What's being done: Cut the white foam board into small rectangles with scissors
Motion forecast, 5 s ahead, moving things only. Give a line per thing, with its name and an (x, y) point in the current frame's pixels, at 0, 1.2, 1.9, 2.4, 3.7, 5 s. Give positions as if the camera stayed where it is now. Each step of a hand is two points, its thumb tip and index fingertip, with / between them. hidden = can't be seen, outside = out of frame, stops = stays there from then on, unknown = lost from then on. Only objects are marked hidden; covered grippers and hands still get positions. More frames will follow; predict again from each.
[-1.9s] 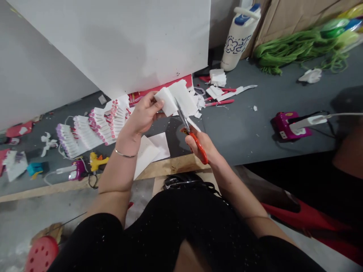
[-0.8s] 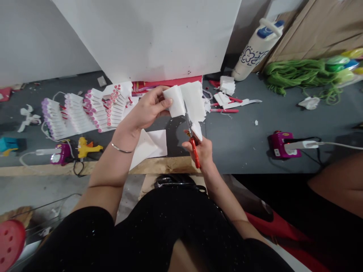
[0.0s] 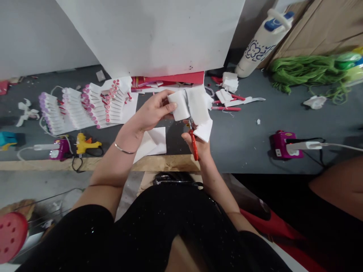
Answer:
red and yellow handled scissors: (191, 129) hidden (219, 115) (234, 114) (217, 105) (220, 105)
large irregular white foam piece: (200, 108) (207, 112) (207, 112) (208, 114) (191, 95) (188, 102)
white rectangular template piece: (178, 106) (181, 118) (156, 112) (153, 114) stops
small white foam rectangle: (181, 104) (182, 120) (157, 114) stops
stack of white foam sheets: (151, 143) (151, 143) (151, 143) (151, 143) (141, 140) (141, 141)
left hand: (181, 104)/(175, 99) (179, 112)/(177, 113) (158, 115)/(157, 104) (191, 133)/(191, 122) (160, 148)/(162, 134) (172, 107)/(175, 113)

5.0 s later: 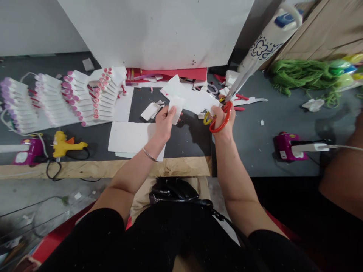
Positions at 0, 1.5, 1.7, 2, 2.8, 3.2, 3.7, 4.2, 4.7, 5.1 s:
red and yellow handled scissors: (225, 104) (278, 107) (266, 103) (248, 96) (210, 106) (210, 105) (209, 105) stops
large irregular white foam piece: (194, 98) (244, 91) (230, 90) (210, 88) stops
white rectangular template piece: (150, 111) (150, 111) (150, 111) (150, 111) (153, 109) (180, 103) (191, 110) stops
small white foam piece with pale green back: (176, 108) (135, 101) (149, 101) (173, 101) (194, 106) (194, 103) (187, 102) stops
left hand: (175, 103)/(177, 111) (130, 97)/(139, 102) unknown
right hand: (212, 103)/(215, 94) (262, 99)/(268, 100) unknown

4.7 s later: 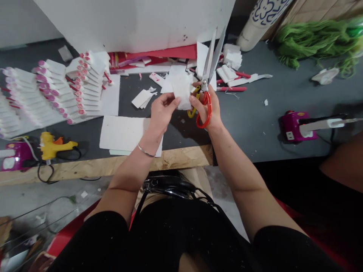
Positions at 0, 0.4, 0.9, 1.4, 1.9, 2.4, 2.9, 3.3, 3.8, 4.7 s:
red and yellow handled scissors: (204, 89) (204, 90) (191, 103) (191, 105) stops
white rectangular template piece: (181, 93) (181, 94) (147, 79) (152, 80) (152, 81) (152, 80) (152, 80) (151, 80) (152, 80) (153, 84)
small white foam piece with pale green back: (180, 86) (181, 86) (153, 70) (158, 71) (158, 72) (157, 72) (157, 72) (156, 72) (157, 73) (162, 77)
left hand: (184, 96)/(177, 99) (185, 97)/(178, 99) (156, 81)/(155, 82) (160, 82)/(156, 87) (160, 81)/(157, 89) (159, 81)/(157, 88) (160, 82)/(157, 88) (159, 80)/(155, 90) (160, 79)/(157, 90) (168, 85)/(165, 92)
right hand: (186, 95)/(192, 88) (188, 99)/(189, 86) (177, 119)/(185, 99) (177, 121)/(186, 104) (178, 120)/(185, 105) (177, 121)/(185, 106) (178, 121)/(186, 104) (178, 121)/(187, 105) (178, 120)/(186, 107) (179, 118)/(187, 108)

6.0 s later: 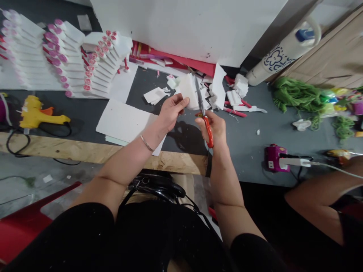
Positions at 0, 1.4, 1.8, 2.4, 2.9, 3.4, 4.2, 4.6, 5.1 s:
red and yellow handled scissors: (204, 114) (205, 115) (204, 114) (219, 109) (223, 109) (205, 114) (202, 115) stops
white rectangular template piece: (189, 91) (184, 93) (185, 94) (188, 99) (197, 104) (180, 83) (181, 85) (181, 85) (186, 89)
small white foam piece with pale green back: (191, 90) (187, 92) (187, 93) (190, 98) (199, 103) (181, 82) (183, 84) (182, 84) (187, 88)
left hand: (192, 96)/(187, 100) (188, 94)/(181, 92) (189, 94)/(181, 93) (190, 101)/(183, 97) (202, 112)/(196, 105) (186, 92)/(185, 85) (188, 95)/(187, 92) (188, 94)/(186, 92) (192, 99)/(190, 97)
right hand: (195, 117)/(195, 118) (199, 122)/(197, 121) (198, 121)/(196, 121) (208, 111)/(206, 110) (200, 114)/(208, 100) (190, 123)/(200, 110) (186, 124)/(195, 114) (187, 122)/(196, 116) (188, 122)/(196, 117)

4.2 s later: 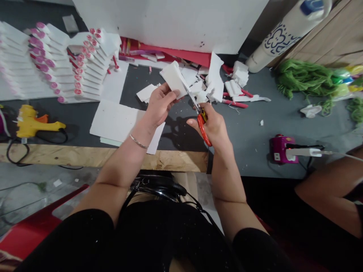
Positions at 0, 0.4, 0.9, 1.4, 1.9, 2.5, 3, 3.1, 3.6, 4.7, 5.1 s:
red and yellow handled scissors: (199, 110) (198, 111) (199, 111) (199, 111) (209, 106) (226, 100) (207, 106) (202, 109) (201, 110) (202, 111) (217, 100)
white rectangular template piece: (173, 80) (173, 80) (179, 84) (183, 89) (187, 94) (195, 102) (179, 82) (178, 82) (177, 81) (181, 84) (185, 87)
small white foam piece with pale green back: (175, 79) (174, 79) (180, 83) (185, 87) (188, 93) (198, 100) (182, 81) (181, 80) (180, 80) (182, 83) (187, 87)
left hand: (181, 90)/(180, 87) (181, 89)/(180, 87) (185, 93)/(184, 92) (190, 99)/(188, 97) (192, 104)/(190, 99) (193, 107)/(189, 105) (180, 86)/(178, 86) (178, 84)/(176, 84) (178, 85)/(176, 85) (183, 90)/(180, 90) (188, 93)/(184, 89)
right hand: (182, 121)/(192, 109) (182, 119)/(192, 112) (183, 119)/(192, 113) (184, 118)/(193, 114) (197, 110)/(197, 107) (201, 106)/(211, 91) (193, 113)/(196, 105) (190, 115)/(195, 109) (190, 115)/(192, 115) (194, 112)/(194, 117) (210, 101)/(202, 102)

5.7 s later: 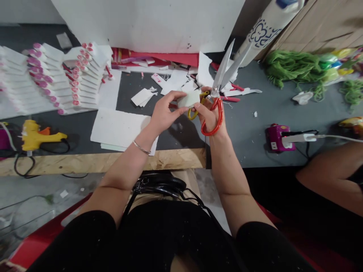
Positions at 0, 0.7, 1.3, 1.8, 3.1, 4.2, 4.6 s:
red and yellow handled scissors: (214, 94) (215, 95) (210, 96) (204, 96) (199, 102) (202, 99) (202, 99)
white rectangular template piece: (189, 100) (187, 99) (187, 104) (182, 106) (176, 107) (171, 110) (168, 110)
small white foam piece with pale green back: (189, 99) (187, 97) (186, 102) (182, 105) (176, 106) (171, 110) (168, 110)
left hand: (193, 109)/(188, 98) (184, 110)/(186, 94) (181, 114)/(181, 107) (176, 114)/(178, 113) (174, 116)/(174, 102) (173, 106)/(176, 114) (164, 103)/(173, 107)
right hand: (195, 103)/(200, 90) (194, 101)/(200, 91) (190, 103)/(194, 92) (187, 106)/(189, 93) (177, 113)/(187, 96) (185, 105)/(189, 96) (183, 112)/(187, 95)

